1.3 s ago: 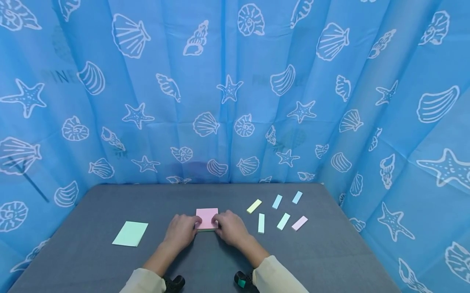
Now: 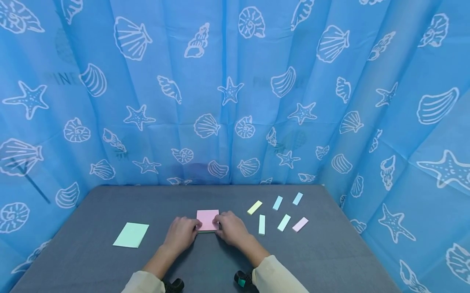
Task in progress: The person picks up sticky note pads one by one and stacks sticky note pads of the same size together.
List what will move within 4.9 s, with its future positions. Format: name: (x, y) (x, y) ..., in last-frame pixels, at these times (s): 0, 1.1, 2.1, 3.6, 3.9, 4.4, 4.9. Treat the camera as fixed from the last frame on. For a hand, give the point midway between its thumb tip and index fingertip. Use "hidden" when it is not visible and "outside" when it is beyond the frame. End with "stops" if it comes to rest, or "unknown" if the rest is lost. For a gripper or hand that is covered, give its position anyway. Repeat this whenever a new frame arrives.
green square sticky note pad: (131, 235) (131, 235) (137, 234) (138, 231) (138, 230) (142, 231) (143, 232)
left hand: (204, 228) (189, 233) (157, 230) (147, 230) (147, 232) (152, 234) (148, 237)

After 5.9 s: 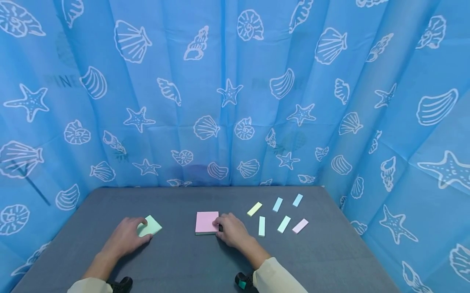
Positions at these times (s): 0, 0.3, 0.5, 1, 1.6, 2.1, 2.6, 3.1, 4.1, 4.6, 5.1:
green square sticky note pad: (147, 228) (146, 229) (147, 229) (146, 229) (146, 229) (147, 229) (148, 229) (152, 220) (187, 215) (201, 220) (201, 220)
left hand: (153, 231) (152, 228) (152, 228) (153, 230) (143, 231) (142, 228) (140, 227) (142, 217) (179, 211) (194, 214) (200, 220)

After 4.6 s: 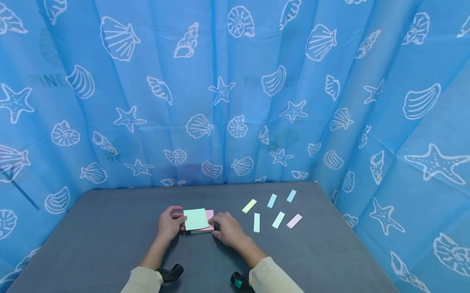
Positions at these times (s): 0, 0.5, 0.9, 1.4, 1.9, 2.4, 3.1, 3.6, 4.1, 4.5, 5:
green square sticky note pad: (196, 219) (196, 219) (198, 221) (202, 220) (202, 219) (202, 219) (202, 213) (203, 205) stops
left hand: (188, 213) (195, 219) (201, 225) (203, 226) (201, 228) (200, 229) (199, 224) (200, 216) (201, 211) stops
right hand: (214, 227) (215, 224) (212, 225) (213, 226) (214, 227) (215, 228) (216, 221) (217, 213) (218, 209) stops

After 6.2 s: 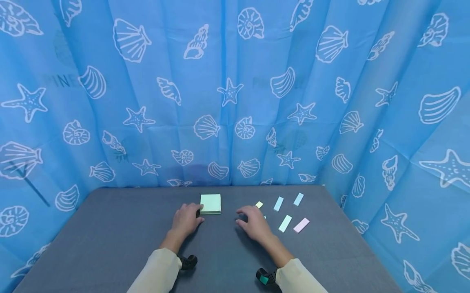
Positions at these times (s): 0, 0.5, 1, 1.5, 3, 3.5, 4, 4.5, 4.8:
narrow yellow sticky note pad: (258, 206) (254, 211) (255, 209) (250, 211) (234, 224) stops
right hand: (241, 216) (255, 213) (259, 211) (253, 213) (236, 228) stops

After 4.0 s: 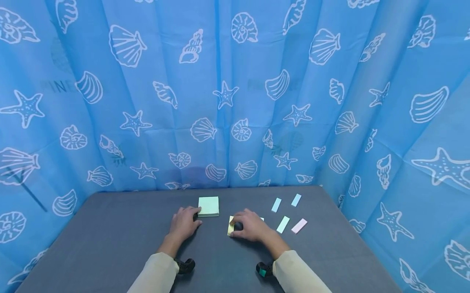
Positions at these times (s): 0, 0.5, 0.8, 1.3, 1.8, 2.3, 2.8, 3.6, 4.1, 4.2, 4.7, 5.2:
left hand: (206, 215) (206, 216) (206, 216) (205, 216) (206, 218) (221, 227) (231, 233) (235, 231) stops
right hand: (235, 230) (233, 230) (233, 229) (235, 229) (239, 226) (248, 230) (252, 232) (259, 229) (262, 229) stops

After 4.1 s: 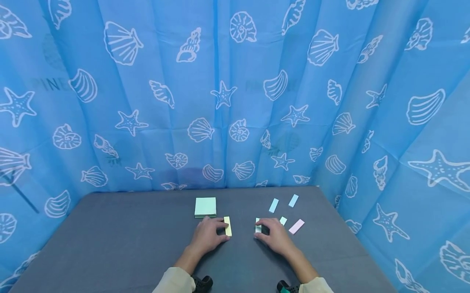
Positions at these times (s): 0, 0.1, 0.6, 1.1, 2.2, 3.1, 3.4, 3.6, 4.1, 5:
narrow pale green sticky note pad: (258, 228) (258, 228) (257, 228) (257, 227) (257, 226) (256, 226) (257, 225) (256, 226) (254, 227) (233, 221)
right hand: (259, 230) (260, 231) (261, 231) (260, 230) (260, 229) (261, 223) (261, 222) (261, 223) (260, 220) (240, 215)

